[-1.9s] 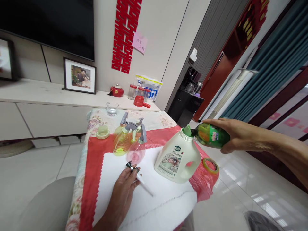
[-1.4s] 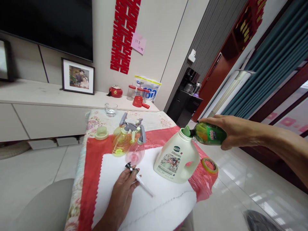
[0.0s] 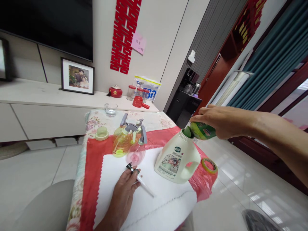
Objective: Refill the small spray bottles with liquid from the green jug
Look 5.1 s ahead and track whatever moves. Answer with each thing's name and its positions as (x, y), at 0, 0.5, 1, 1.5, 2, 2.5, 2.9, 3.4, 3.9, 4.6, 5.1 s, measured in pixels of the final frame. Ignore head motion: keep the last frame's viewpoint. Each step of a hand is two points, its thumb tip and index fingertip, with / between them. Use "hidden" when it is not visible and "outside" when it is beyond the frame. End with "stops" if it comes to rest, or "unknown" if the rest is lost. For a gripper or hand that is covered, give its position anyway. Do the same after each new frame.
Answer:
dark green bottle: hidden (201, 129) (199, 155) (196, 187) (172, 196) (161, 197) (157, 201) (150, 197) (133, 187) (124, 172) (124, 174)
black pump head with white tube: (137, 177) (137, 177) (137, 177) (131, 170) (127, 169) (140, 176) (140, 175) (131, 173) (132, 165) (130, 154) (130, 154)
left hand: (140, 171)/(135, 170) (140, 171)/(136, 169) (139, 171)/(136, 169) (132, 166)/(128, 166) (129, 165)/(122, 163) (146, 179)/(143, 171) (144, 182)/(145, 173) (135, 178)/(136, 168) (140, 199)/(135, 166) (130, 180)/(115, 159) (146, 194)/(146, 214)

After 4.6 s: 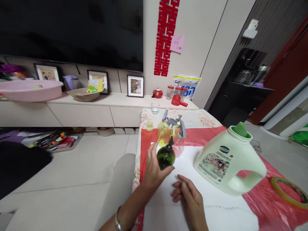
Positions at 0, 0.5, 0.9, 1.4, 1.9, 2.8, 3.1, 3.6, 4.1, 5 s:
left hand: (171, 166)/(160, 145) (185, 180)/(185, 200) (181, 173)/(177, 196) (181, 173)/(177, 196) (182, 174)/(177, 196) (181, 173)/(177, 196) (181, 173)/(178, 196) (182, 174)/(178, 196) (183, 174)/(178, 196) (168, 156)/(162, 142)
right hand: (183, 183)/(178, 177) (200, 191)/(193, 207) (197, 185)/(192, 203) (198, 185)/(192, 203) (198, 185)/(192, 203) (196, 184)/(191, 203) stops

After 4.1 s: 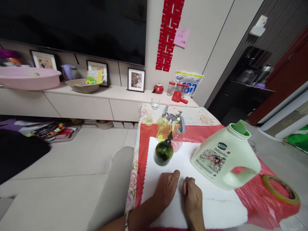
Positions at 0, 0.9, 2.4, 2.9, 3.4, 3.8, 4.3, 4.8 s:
dark green bottle: (164, 153) (165, 150) (187, 185) (187, 183) (184, 185) (184, 183) (182, 184) (191, 184)
black pump head with white tube: (169, 138) (169, 139) (189, 163) (187, 161) (186, 162) (184, 162) (175, 149) (156, 139)
left hand: (180, 168)/(174, 188) (166, 150)/(161, 136) (189, 177)/(194, 170) (190, 178)/(191, 170) (184, 175)/(192, 166) (189, 180)/(188, 164) (188, 161)/(184, 149) (157, 133)/(154, 135)
right hand: (190, 178)/(185, 195) (190, 178)/(185, 194) (175, 189)/(197, 170) (174, 188)/(196, 169) (175, 189)/(194, 168) (174, 189)/(194, 169) (174, 189)/(193, 169) (180, 191)/(206, 174)

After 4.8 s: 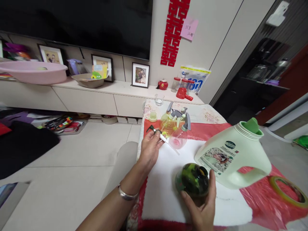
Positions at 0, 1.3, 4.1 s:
dark green bottle: (194, 181) (193, 171) (190, 167)
black pump head with white tube: (161, 135) (166, 143) (166, 143)
pale green detergent jug: (232, 156) (232, 156) (282, 206)
left hand: (161, 129)/(158, 131) (198, 188)/(193, 156) (195, 183)/(186, 152)
right hand: (184, 187)/(211, 172) (257, 194)/(273, 186) outside/(296, 186)

